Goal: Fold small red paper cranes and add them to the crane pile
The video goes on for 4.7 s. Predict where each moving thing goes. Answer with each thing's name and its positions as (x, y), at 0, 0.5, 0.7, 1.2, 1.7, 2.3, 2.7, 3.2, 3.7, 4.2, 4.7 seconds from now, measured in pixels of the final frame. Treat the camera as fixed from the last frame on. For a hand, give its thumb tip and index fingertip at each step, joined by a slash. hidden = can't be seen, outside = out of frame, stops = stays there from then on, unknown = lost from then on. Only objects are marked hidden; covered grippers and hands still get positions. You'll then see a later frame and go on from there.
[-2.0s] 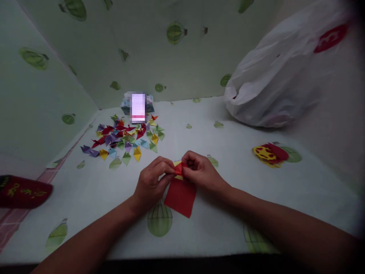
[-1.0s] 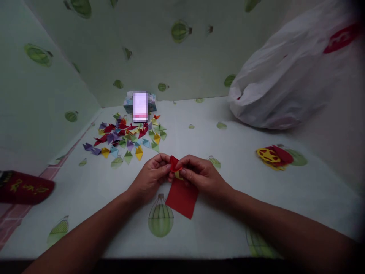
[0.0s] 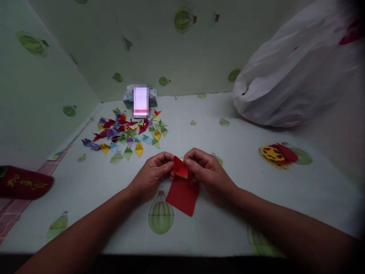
small red folded paper: (180, 167) (181, 171) (181, 173) (182, 173) (182, 177) (183, 177) (180, 172) (178, 173) (180, 175) (179, 174) (180, 177)
left hand: (176, 162)/(176, 163) (179, 166)/(179, 167) (181, 170)/(176, 168) (181, 168)/(178, 169) (183, 173)/(178, 172) (183, 173)/(179, 174) (181, 167)/(176, 169) (179, 167)/(173, 168) (181, 170)/(175, 170) (180, 168)/(173, 169) (180, 169)/(176, 170)
right hand: (183, 160)/(187, 167) (181, 162)/(184, 165) (177, 170)/(181, 169) (180, 170)/(183, 170) (180, 168)/(182, 170) (179, 167)/(183, 171) (181, 163)/(183, 166) (179, 165)/(182, 168) (178, 165)/(183, 170) (178, 168)/(181, 169) (178, 171)/(182, 170)

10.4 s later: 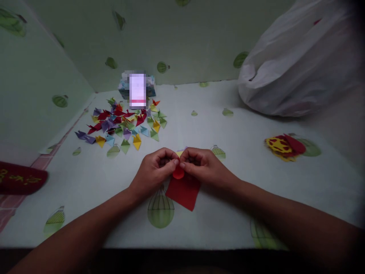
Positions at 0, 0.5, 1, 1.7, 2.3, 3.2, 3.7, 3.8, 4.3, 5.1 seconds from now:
small red folded paper: (179, 170) (178, 170) (179, 167) (180, 166) (180, 167) (181, 176) (178, 160) (176, 160) (177, 160) (175, 157)
left hand: (179, 161)/(179, 162) (180, 159)/(179, 162) (180, 162)/(180, 160) (180, 161)/(177, 160) (181, 163)/(177, 163) (182, 169)/(178, 168) (175, 157)/(177, 150) (173, 155)/(175, 151) (173, 158)/(172, 157) (179, 163)/(170, 160)
right hand: (180, 165)/(183, 169) (181, 165)/(184, 170) (182, 166)/(184, 167) (181, 163)/(184, 167) (182, 163)/(185, 168) (181, 163)/(189, 174) (184, 153)/(180, 153) (181, 159)/(178, 153) (186, 160)/(183, 165) (178, 159)/(182, 155)

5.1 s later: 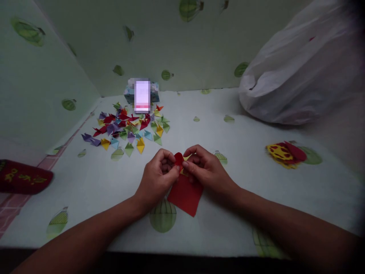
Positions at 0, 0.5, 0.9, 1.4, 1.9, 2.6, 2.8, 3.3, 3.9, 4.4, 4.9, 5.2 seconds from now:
small red folded paper: (179, 161) (180, 164) (183, 165) (184, 166) (183, 164) (183, 165) stops
left hand: (182, 167)/(174, 164) (182, 171)/(178, 164) (178, 161)/(176, 156) (184, 161)/(183, 161) (181, 159)/(184, 160) (183, 162)/(183, 161) (185, 164)/(183, 162) (184, 167)/(179, 163) (184, 165)/(180, 163) (183, 166)/(180, 164) (185, 164)/(182, 162) (184, 163)/(183, 163)

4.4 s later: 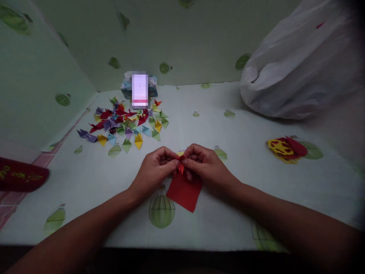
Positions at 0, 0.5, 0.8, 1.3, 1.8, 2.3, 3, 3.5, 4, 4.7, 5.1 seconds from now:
small red folded paper: (181, 165) (182, 162) (182, 163) (181, 163) (180, 162) (182, 163) (183, 165) (182, 165) (182, 166) (184, 174) (184, 173)
left hand: (182, 161)/(178, 160) (184, 160)/(181, 158) (183, 159)/(182, 159) (180, 156)/(182, 160) (181, 157)/(180, 161) (182, 159)/(181, 162) (180, 157)/(182, 164) (182, 158)/(181, 164) (183, 160)/(179, 164) (185, 166)/(181, 170) (186, 167)/(182, 168)

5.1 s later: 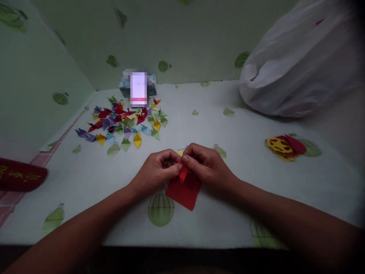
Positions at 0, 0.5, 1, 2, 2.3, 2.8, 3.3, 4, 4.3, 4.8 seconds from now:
small red folded paper: (183, 171) (183, 167) (182, 162) (178, 158) (179, 157) (180, 157) (179, 160) (179, 158) stops
left hand: (185, 166)/(181, 167) (187, 169)/(183, 165) (186, 165)/(182, 159) (180, 159)/(177, 157) (179, 158)/(176, 154) (179, 158)/(177, 157) (180, 157)/(174, 152) (176, 154)/(172, 147) (179, 154)/(176, 149) (178, 152)/(176, 158)
right hand: (184, 158)/(186, 165) (184, 157)/(187, 163) (184, 153)/(187, 159) (182, 160)/(184, 159) (184, 160)/(184, 160) (183, 159)/(185, 159) (180, 159)/(186, 155) (183, 154)/(185, 151) (184, 155)/(186, 151) (179, 159)/(183, 162)

